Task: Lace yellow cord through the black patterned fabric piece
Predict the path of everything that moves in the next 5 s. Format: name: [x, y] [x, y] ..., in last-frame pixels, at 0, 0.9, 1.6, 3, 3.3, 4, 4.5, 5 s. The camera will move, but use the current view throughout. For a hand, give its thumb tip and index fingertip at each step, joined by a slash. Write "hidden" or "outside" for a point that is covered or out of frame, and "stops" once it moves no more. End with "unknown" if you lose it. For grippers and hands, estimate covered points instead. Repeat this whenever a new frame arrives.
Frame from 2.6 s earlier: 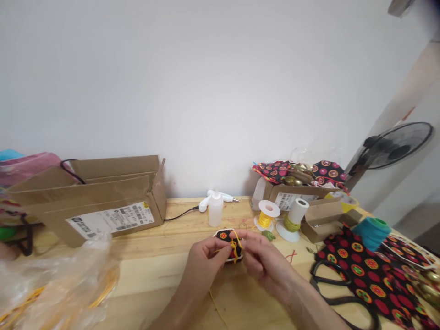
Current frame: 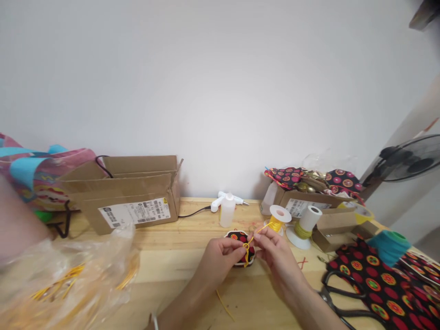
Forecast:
left hand: [249, 248]/[251, 250] [249, 249]/[253, 244] [247, 246]/[247, 249] [247, 250]/[249, 254] [246, 248]/[247, 252] [247, 248]/[250, 250] [249, 247]/[251, 252] [243, 242]/[246, 254]
right hand: [256, 233]/[254, 237] [263, 229]/[264, 228] [268, 228]/[270, 224] [248, 242]/[246, 252] [254, 236]/[254, 249] [246, 248]/[240, 249] [248, 249]/[241, 250] [245, 248]/[240, 244]

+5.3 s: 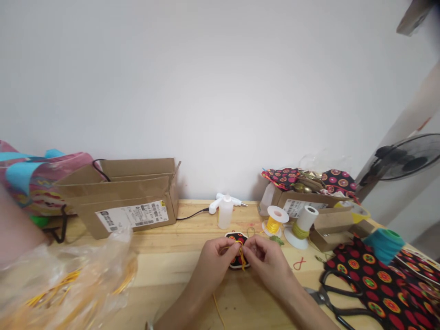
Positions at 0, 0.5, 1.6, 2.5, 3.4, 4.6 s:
left hand: [240, 243]/[244, 253] [237, 248]/[240, 232] [238, 249]/[227, 214] [242, 248]/[246, 248] [243, 248]/[246, 251] [247, 250]/[253, 255]
right hand: [244, 247]/[244, 253] [246, 250]/[246, 257] [245, 249]/[238, 252] [255, 235]/[255, 244] [263, 227]/[263, 230] [264, 226]/[265, 227]

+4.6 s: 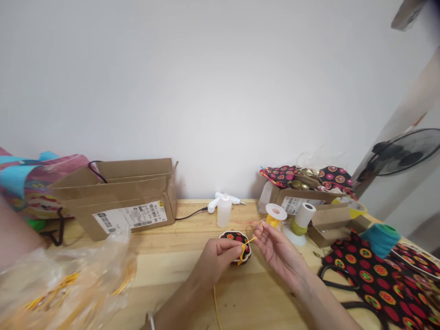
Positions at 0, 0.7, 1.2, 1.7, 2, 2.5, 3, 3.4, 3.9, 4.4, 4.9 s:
small black patterned fabric piece with white trim: [236, 247] [236, 246] [238, 240] [242, 236] [242, 239] [239, 241] [239, 244] stops
left hand: [246, 247]/[251, 253] [246, 248]/[252, 255] [242, 244]/[248, 244] [241, 242]/[243, 240] [243, 242]/[246, 246] [244, 245]/[245, 247] [243, 246]/[246, 248] [241, 243]/[244, 242] [241, 244]/[243, 242] [240, 244]/[242, 243] [241, 247]/[241, 248]
right hand: [262, 223]/[263, 224] [263, 225]/[265, 226] [251, 235]/[247, 227] [241, 245]/[236, 240] [241, 243]/[241, 251] [243, 244]/[235, 235] [243, 239]/[237, 240] [245, 238]/[240, 243] [247, 238]/[242, 242] [252, 234]/[245, 239] [251, 237]/[247, 244]

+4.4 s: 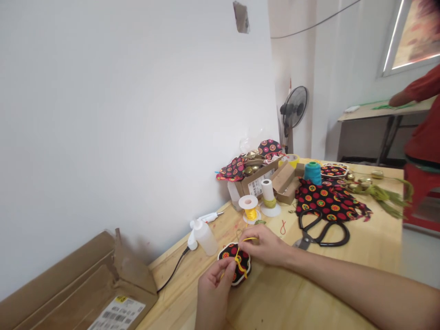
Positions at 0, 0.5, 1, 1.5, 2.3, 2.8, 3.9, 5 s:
left hand: [236, 262]/[238, 258] [239, 264]/[240, 264] [239, 263]/[238, 268] [237, 263]/[235, 268] [234, 263]/[234, 266] [236, 262]/[238, 262] [233, 260]/[234, 268] [233, 259]/[233, 266]
right hand: [241, 243]/[239, 252] [242, 246]/[242, 255] [242, 246]/[241, 258] [237, 241]/[237, 251] [237, 257]/[238, 259] [235, 260]/[236, 274] [237, 265]/[235, 263] [238, 265]/[238, 268]

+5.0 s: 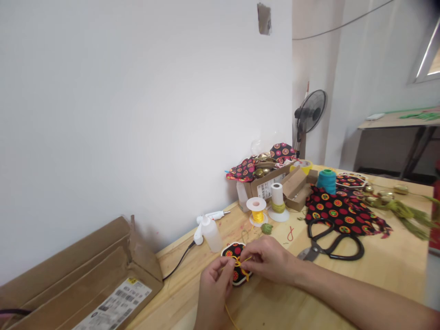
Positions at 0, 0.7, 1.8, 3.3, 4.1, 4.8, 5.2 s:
left hand: [239, 257]/[239, 264] [243, 263]/[243, 263] [243, 262]/[244, 266] [239, 258]/[240, 271] [238, 260]/[235, 279] [237, 259]/[239, 263] [239, 261]/[243, 263]
right hand: [243, 264]/[243, 267] [245, 238]/[242, 236] [247, 248]/[248, 257] [241, 267]/[240, 266] [242, 268]/[240, 268] [237, 260]/[242, 264] [242, 264]/[235, 262]

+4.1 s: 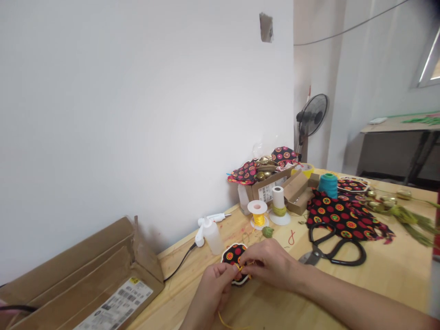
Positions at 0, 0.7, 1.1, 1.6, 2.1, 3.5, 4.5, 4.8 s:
left hand: [239, 263]/[236, 282] [238, 262]/[240, 266] [240, 263]/[244, 265] [241, 266]/[243, 265] [241, 264]/[247, 271] stops
right hand: [243, 270]/[240, 270] [238, 262]/[242, 267] [242, 266]/[236, 264] [244, 265]/[239, 265] [244, 270]/[241, 269] [254, 262]/[251, 253] [253, 240]/[252, 232] [254, 247]/[251, 236]

